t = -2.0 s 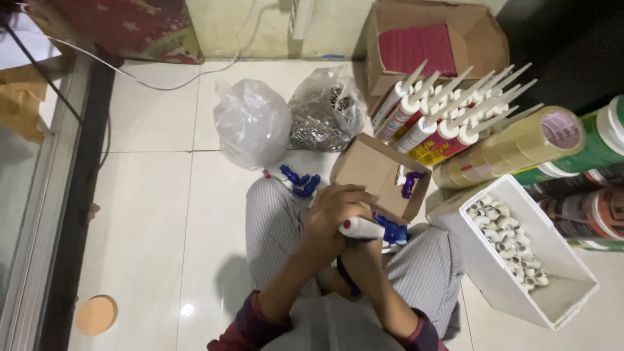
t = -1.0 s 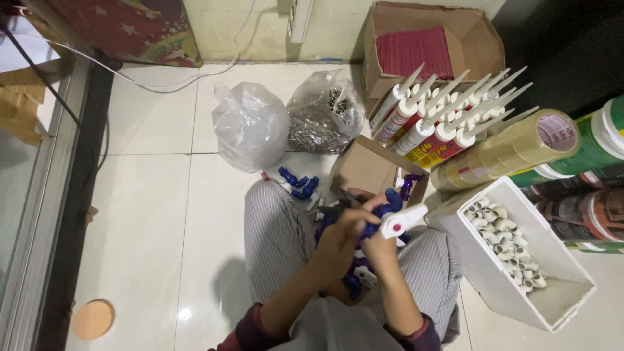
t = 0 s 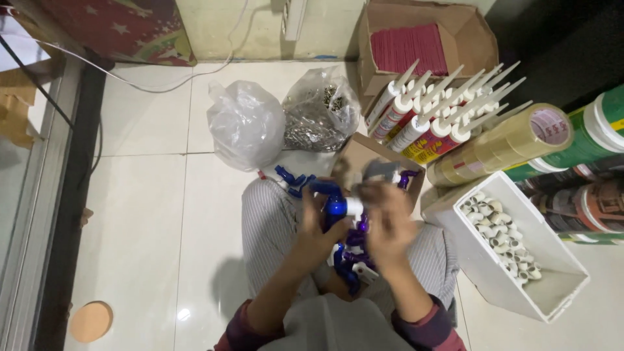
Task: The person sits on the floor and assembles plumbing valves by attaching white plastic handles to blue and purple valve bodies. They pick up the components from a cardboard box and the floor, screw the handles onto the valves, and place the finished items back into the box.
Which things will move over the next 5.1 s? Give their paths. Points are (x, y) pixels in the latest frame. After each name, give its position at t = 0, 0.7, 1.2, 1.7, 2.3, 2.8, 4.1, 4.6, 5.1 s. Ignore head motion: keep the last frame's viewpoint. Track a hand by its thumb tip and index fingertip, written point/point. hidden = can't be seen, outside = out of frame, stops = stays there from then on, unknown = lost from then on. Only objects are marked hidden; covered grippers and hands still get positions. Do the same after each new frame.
blue valve with white handle: (335, 207) (320, 200) (323, 200) (337, 217) (337, 219) (306, 192) (320, 202) (325, 213) (312, 213)
dark gray cloth: (376, 176) (353, 193) (361, 190) (391, 171) (369, 195) (386, 205) (377, 190) (377, 222) (333, 231)
left hand: (350, 222)/(326, 180) (306, 190)/(322, 179) (311, 189)/(315, 186) (351, 220)/(345, 200) (352, 233)/(357, 218) (291, 185)/(306, 172) (302, 174)/(321, 181) (301, 188)/(341, 178) (296, 185)/(317, 175)
right hand: (367, 197)/(368, 193) (336, 225)/(329, 221) (349, 225)/(344, 226) (356, 210)/(356, 208) (362, 211)/(359, 204) (401, 210)/(424, 196) (363, 207)/(364, 206) (392, 218)/(381, 217) (331, 228)/(328, 213)

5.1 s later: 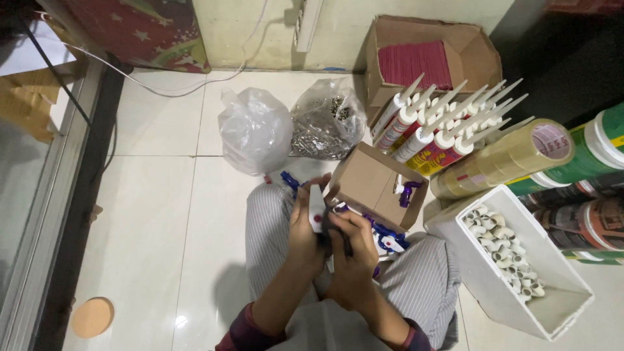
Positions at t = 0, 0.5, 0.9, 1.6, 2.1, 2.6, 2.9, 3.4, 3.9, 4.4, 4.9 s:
blue valve with white handle: (318, 216) (337, 228) (327, 222) (323, 214) (365, 223) (388, 185) (387, 184) (388, 179) stops
dark gray cloth: (337, 235) (350, 242) (342, 230) (349, 267) (349, 283) (349, 283) (349, 283) (349, 283) (349, 283) (340, 278) (398, 231)
purple valve with white handle: hidden hidden hidden hidden hidden hidden hidden hidden hidden (347, 235) (338, 205)
left hand: (302, 189)/(324, 180) (327, 235)/(325, 221) (313, 197)/(336, 193) (304, 198)/(325, 201) (366, 195)/(378, 201) (381, 182)/(374, 179) (380, 190)/(375, 184) (357, 221)/(362, 222) (352, 251)/(357, 240) (349, 239)/(348, 225) (333, 193)/(328, 182)
right hand: (336, 231)/(333, 217) (355, 233)/(349, 224) (352, 225)/(337, 208) (361, 246)/(357, 240) (374, 232)/(367, 230) (385, 193)/(396, 188) (386, 193)/(392, 194) (377, 235)/(376, 234) (363, 251)/(363, 238) (349, 283)/(357, 271) (417, 216)/(419, 211)

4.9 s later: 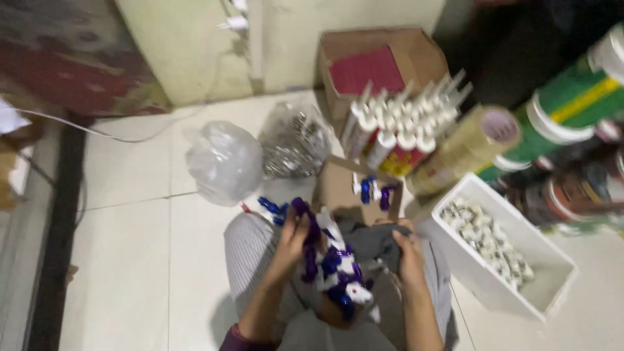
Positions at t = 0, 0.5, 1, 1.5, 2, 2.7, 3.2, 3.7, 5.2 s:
dark gray cloth: (375, 244) (333, 246) (336, 231) (335, 256) (332, 252) (336, 244) (334, 224) (313, 254) (323, 256)
purple valve with white handle: (312, 227) (300, 231) (310, 237) (310, 242) (313, 237) (315, 239) (304, 234) (307, 219) (310, 246)
left hand: (304, 217)/(300, 204) (281, 222)/(300, 217) (302, 223)/(318, 228) (306, 224)/(329, 239) (305, 222)/(324, 221) (298, 219)/(309, 215) (330, 286)/(300, 198) (284, 233)/(311, 214) (296, 238)/(311, 241)
right hand: (391, 226)/(392, 220) (338, 260)/(335, 247) (338, 280)/(333, 262) (372, 314)/(326, 278) (331, 274)/(333, 248) (343, 258)/(336, 233) (327, 258)/(328, 232) (315, 278)/(302, 254) (338, 238)/(331, 229)

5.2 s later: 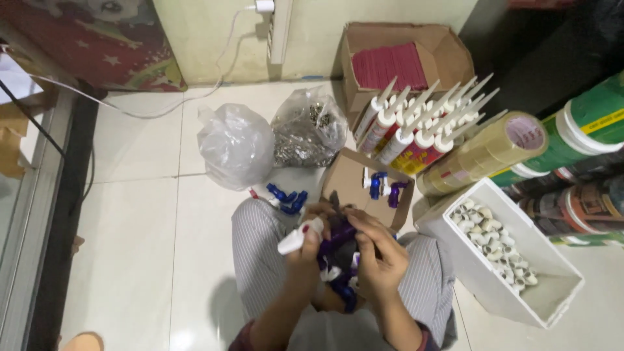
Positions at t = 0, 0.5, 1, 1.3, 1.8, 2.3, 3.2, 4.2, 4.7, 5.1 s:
dark gray cloth: (340, 249) (352, 235) (355, 229) (330, 267) (336, 262) (350, 250) hidden (332, 220) (348, 227) (349, 228)
purple valve with white handle: (327, 237) (328, 238) (332, 239) (328, 226) (327, 228) (310, 223) (290, 212) (287, 220) (310, 231) (316, 241)
left hand: (314, 229)/(328, 232) (321, 208)/(349, 213) (317, 221)/(331, 231) (308, 201)/(283, 184) (316, 231)/(351, 203) (274, 204)/(311, 204) (245, 193)/(286, 192) (286, 202)/(290, 180) (322, 225)/(333, 181) (329, 230)/(342, 197)
right hand: (358, 232)/(350, 222) (370, 234)/(351, 234) (384, 210)/(380, 187) (341, 249)/(351, 216) (349, 240)/(359, 214) (383, 244)/(378, 241) (325, 234)/(328, 227) (346, 215)/(354, 205) (353, 237)/(349, 234) (351, 236)/(351, 230)

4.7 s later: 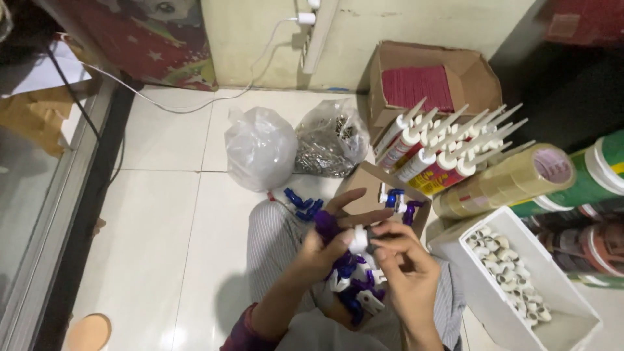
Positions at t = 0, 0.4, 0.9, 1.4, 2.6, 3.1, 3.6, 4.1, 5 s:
dark gray cloth: (372, 240) (373, 241) (373, 256) (369, 251) (374, 255) (363, 254) (359, 249) (356, 256) (387, 256)
purple valve with white handle: (338, 239) (343, 249) (335, 239) (336, 238) (338, 246) (345, 235) (345, 258) (339, 257) (357, 267)
left hand: (351, 234)/(364, 193) (357, 240)/(371, 210) (348, 230)/(354, 208) (348, 231)/(353, 211) (353, 236)/(353, 222) (329, 220)/(324, 192) (325, 242)/(375, 238) (324, 234)/(343, 229) (369, 238)/(370, 233)
right hand: (376, 250)/(373, 246) (374, 248)/(375, 243) (379, 246)/(376, 246) (372, 247)/(372, 244) (373, 250)/(370, 253) (363, 251)/(359, 251) (359, 244)/(363, 243) (366, 244)/(365, 243) (401, 249)/(402, 242)

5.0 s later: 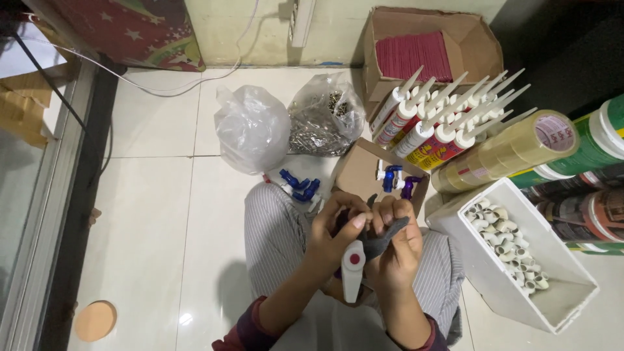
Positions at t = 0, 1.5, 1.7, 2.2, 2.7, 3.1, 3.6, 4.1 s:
dark gray cloth: (382, 234) (380, 229) (365, 236) (337, 241) (349, 222) (345, 237) (373, 214) (370, 211)
purple valve with white handle: (352, 246) (371, 203) (360, 206) (337, 212) (338, 211) (336, 213) (347, 217) (343, 228)
left hand: (363, 217)/(365, 211) (351, 150)/(360, 165) (337, 160)/(348, 172) (314, 174)/(325, 183) (315, 175)/(326, 181) (305, 175)/(317, 178) (358, 204)/(347, 181) (340, 198)/(344, 181)
right hand: (397, 226)/(397, 219) (394, 212)/(399, 210) (368, 223)/(376, 217) (351, 222)/(350, 221) (349, 221)/(347, 221) (354, 217)/(352, 216) (381, 208)/(377, 208) (376, 211)/(372, 213)

